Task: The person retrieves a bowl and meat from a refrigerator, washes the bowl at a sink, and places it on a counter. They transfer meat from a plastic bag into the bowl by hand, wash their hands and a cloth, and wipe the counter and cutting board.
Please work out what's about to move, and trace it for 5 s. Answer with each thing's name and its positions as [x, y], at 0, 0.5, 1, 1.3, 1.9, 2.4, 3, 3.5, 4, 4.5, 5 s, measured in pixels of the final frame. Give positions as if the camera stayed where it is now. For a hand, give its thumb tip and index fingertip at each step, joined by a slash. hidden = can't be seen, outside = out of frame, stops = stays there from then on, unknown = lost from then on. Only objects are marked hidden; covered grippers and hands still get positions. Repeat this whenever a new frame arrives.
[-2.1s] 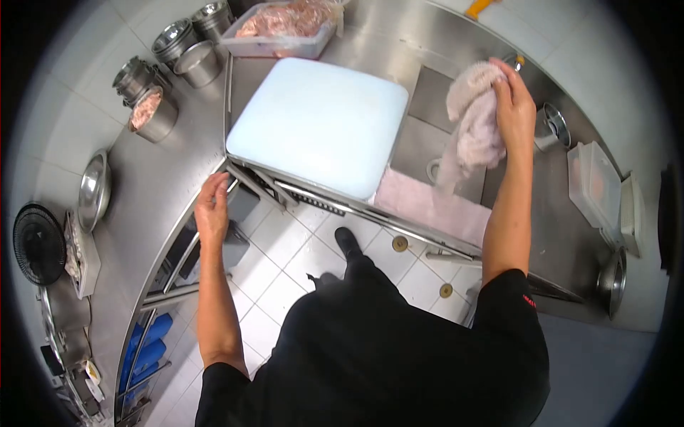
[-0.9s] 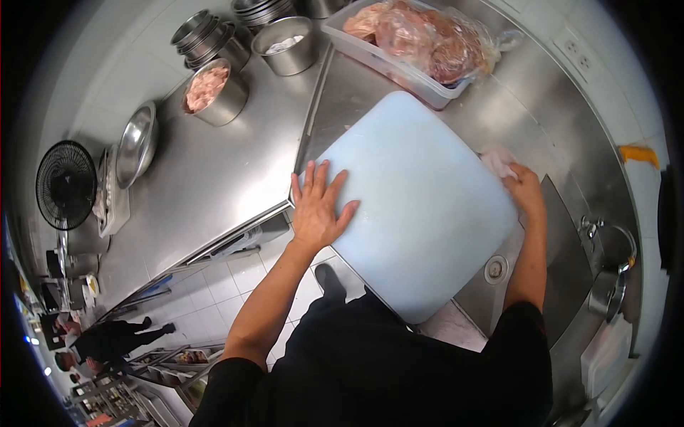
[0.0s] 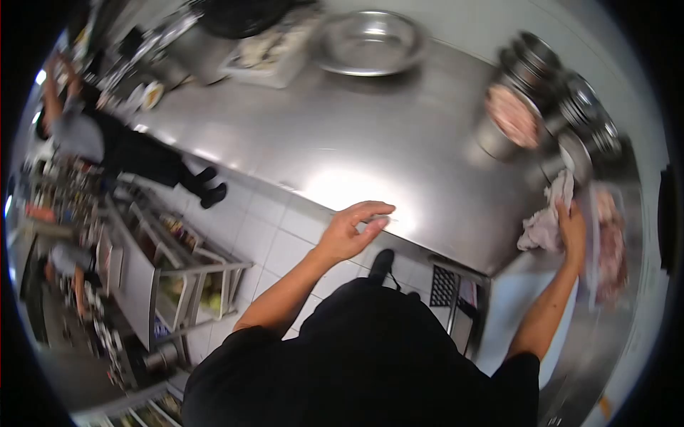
pale pink cloth: [547, 219] [410, 134] [384, 221] [456, 303] outside outside outside outside [520, 426] outside outside
left hand: [384, 223]/[390, 211] [322, 249]/[326, 234] [342, 295]/[346, 290] [353, 331]/[355, 321] outside/[515, 419] outside outside outside [543, 424]/[547, 415] [541, 425]/outside outside
right hand: [557, 201]/[564, 200] [388, 148]/[400, 121] [389, 229]/[384, 213] [450, 310]/[457, 296] outside outside outside/[551, 426] [529, 422]/[532, 414] [523, 426]/[532, 417] outside outside

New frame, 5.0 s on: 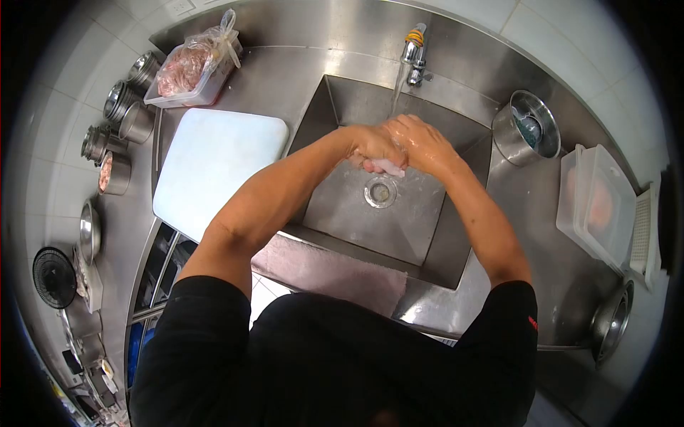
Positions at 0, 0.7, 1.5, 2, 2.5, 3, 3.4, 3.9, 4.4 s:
pale pink cloth: [387, 162] [374, 162] [368, 194] [365, 211] [186, 310] [183, 388] [154, 358] [134, 342] [79, 302]
left hand: [402, 170]/[400, 168] [363, 174]/[366, 143] [365, 210]/[364, 204] [369, 225]/[361, 180] [168, 314]/[174, 294] [177, 387]/[169, 379] [153, 365]/[148, 360] [109, 351]/[110, 346] [70, 320]/[69, 315]
right hand: [399, 153]/[386, 126] [421, 99]/[428, 68] [369, 196]/[370, 189] [357, 217]/[360, 195] [166, 306]/[168, 295] [167, 384]/[164, 381] [146, 350]/[146, 350] [135, 316]/[136, 310] [67, 269]/[65, 263]

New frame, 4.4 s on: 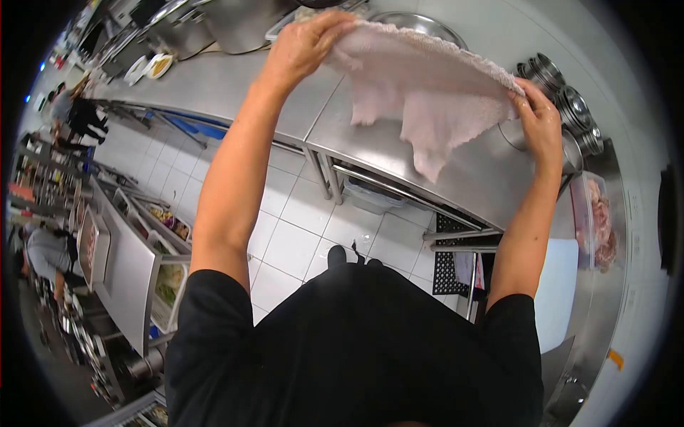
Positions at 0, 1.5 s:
pale pink cloth: [425, 91] [437, 151]
left hand: [350, 30]/[351, 22] [391, 89]/[383, 97]
right hand: [514, 94]/[512, 82] [516, 151]/[510, 156]

